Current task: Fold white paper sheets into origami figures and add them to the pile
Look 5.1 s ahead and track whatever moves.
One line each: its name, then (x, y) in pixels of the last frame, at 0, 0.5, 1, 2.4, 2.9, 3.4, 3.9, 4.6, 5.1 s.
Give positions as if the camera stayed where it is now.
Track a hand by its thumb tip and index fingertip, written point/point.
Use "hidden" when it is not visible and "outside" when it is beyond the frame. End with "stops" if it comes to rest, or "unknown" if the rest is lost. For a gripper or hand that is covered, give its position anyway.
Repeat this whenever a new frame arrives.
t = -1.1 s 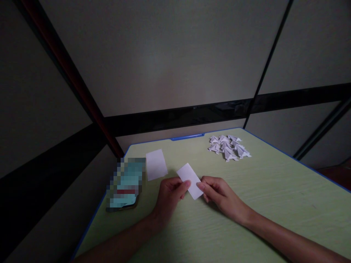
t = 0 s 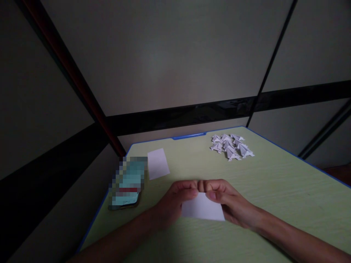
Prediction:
white paper sheet: (202, 206) (203, 206) (206, 209) (197, 185) (196, 184) (198, 181) (199, 181) (200, 183) (195, 184)
left hand: (198, 191)/(190, 200) (192, 186)/(182, 197) (199, 194)/(188, 205) (189, 178)/(186, 189) (200, 195)/(200, 197) (198, 187)/(193, 200) (187, 178)/(177, 191) (201, 195)/(197, 193) (190, 181)/(189, 176)
right hand: (208, 194)/(217, 204) (210, 197)/(217, 205) (198, 199)/(209, 208) (201, 180)/(205, 191) (199, 183)/(207, 197) (203, 178)/(212, 194) (205, 173)/(219, 194) (197, 190)/(206, 192) (201, 177)/(207, 185)

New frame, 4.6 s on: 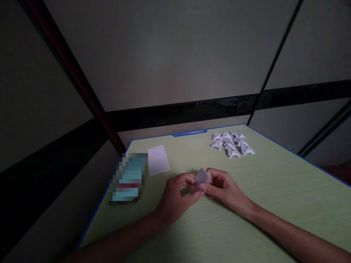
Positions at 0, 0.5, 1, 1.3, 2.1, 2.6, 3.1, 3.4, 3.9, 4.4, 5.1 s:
white paper sheet: (202, 179) (196, 180) (196, 181) (191, 177) (196, 190) (197, 186) (199, 188) (201, 187) (200, 188) (195, 184) (194, 180)
left hand: (202, 192)/(198, 189) (191, 177)/(190, 172) (194, 181)/(197, 173) (190, 177)/(191, 172) (195, 187)/(196, 184) (196, 183)/(196, 187) (200, 183)/(206, 190) (207, 192)/(208, 190) (206, 192)/(208, 193) (200, 185)/(204, 185) (197, 180)/(200, 181)
right hand: (199, 186)/(208, 189) (202, 174)/(209, 181) (206, 173)/(203, 162) (206, 176)/(196, 179) (203, 205)/(199, 200) (199, 191)/(201, 195) (198, 183)/(207, 190) (198, 183)/(207, 191) (197, 184)/(206, 192) (198, 184)/(204, 188) (202, 178)/(207, 176)

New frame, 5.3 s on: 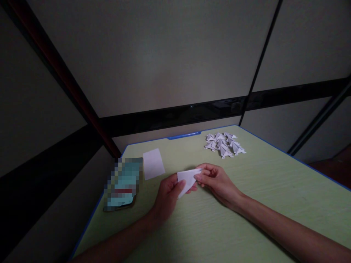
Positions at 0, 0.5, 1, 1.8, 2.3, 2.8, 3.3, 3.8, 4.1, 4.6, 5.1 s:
white paper sheet: (187, 180) (189, 182) (191, 182) (190, 192) (192, 193) (194, 191) (193, 186) (189, 182) (188, 182) (185, 177) (183, 175)
left hand: (189, 180)/(193, 179) (192, 183)/(196, 179) (195, 184)/(196, 180) (194, 185)/(198, 190) (195, 185)/(200, 194) unknown
right hand: (195, 178)/(195, 171) (197, 176)/(198, 179) (196, 175)/(200, 179) (195, 177)/(196, 179) (197, 175)/(203, 183) (194, 173)/(203, 185) (192, 179)/(195, 193) (190, 181)/(197, 192) (189, 182)/(199, 196) (188, 183)/(200, 199) (189, 192)/(196, 200)

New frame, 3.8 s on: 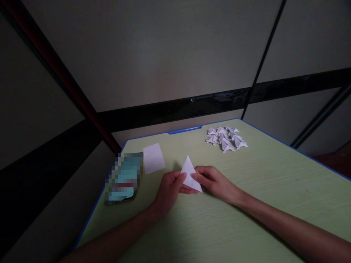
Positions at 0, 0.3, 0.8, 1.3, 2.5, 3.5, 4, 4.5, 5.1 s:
white paper sheet: (190, 176) (189, 176) (185, 170) (184, 169) (200, 193) (189, 176) (185, 170) (191, 176) (191, 185)
left hand: (190, 173)/(194, 180) (188, 172)/(190, 181) (183, 167)/(186, 179) (182, 167)/(184, 180) (200, 185)/(197, 200) (187, 170)/(188, 183) (183, 166)/(184, 178) (187, 169)/(192, 186) (193, 175)/(192, 176)
right hand: (190, 175)/(198, 186) (190, 175)/(200, 189) (189, 177)/(201, 192) (190, 186)/(197, 193) (199, 168)/(208, 183) (190, 178)/(199, 192) (191, 181)/(194, 192) (194, 171)/(200, 182) (192, 177)/(200, 186)

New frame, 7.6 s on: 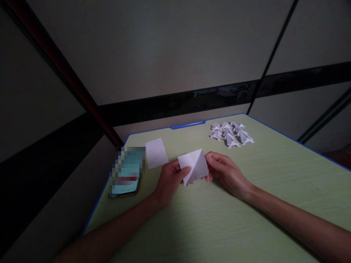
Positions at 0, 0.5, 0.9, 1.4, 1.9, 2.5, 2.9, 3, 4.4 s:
white paper sheet: (194, 167) (198, 170) (202, 173) (198, 169) (191, 181) (185, 185) (189, 193) (188, 191) (197, 181)
left hand: (194, 167)/(194, 170) (196, 172)/(201, 170) (195, 174)/(195, 166) (195, 171)/(190, 165) (193, 170)/(190, 177) (183, 159)/(177, 172) (193, 167)/(184, 180) (191, 166)/(184, 179) (198, 176)/(197, 182)
right hand: (204, 160)/(206, 168) (197, 168)/(204, 173) (197, 169)/(198, 174) (194, 177)/(194, 173) (192, 185)/(202, 190) (197, 186)/(189, 179) (197, 198)/(187, 197) (196, 194)/(189, 197) (196, 173)/(204, 181)

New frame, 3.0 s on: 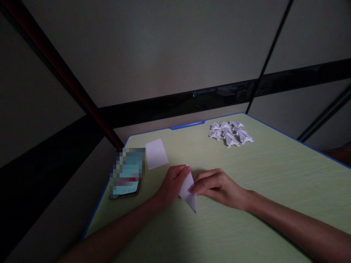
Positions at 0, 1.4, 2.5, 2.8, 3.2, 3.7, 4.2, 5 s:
white paper sheet: (188, 191) (196, 181) (196, 185) (197, 186) (194, 182) (194, 174) (197, 175) (199, 174)
left hand: (191, 167)/(184, 179) (197, 176)/(197, 182) (196, 173)/(196, 184) (196, 173)/(197, 185) (192, 171)/(192, 184) (189, 168)/(193, 179) (191, 171)/(197, 182) (193, 170)/(195, 184)
right hand: (196, 194)/(189, 197) (195, 174)/(204, 181) (196, 176)/(202, 184) (195, 177)/(201, 186) (194, 176)/(202, 184) (197, 173)/(197, 168) (198, 172)/(201, 174) (195, 172)/(203, 180)

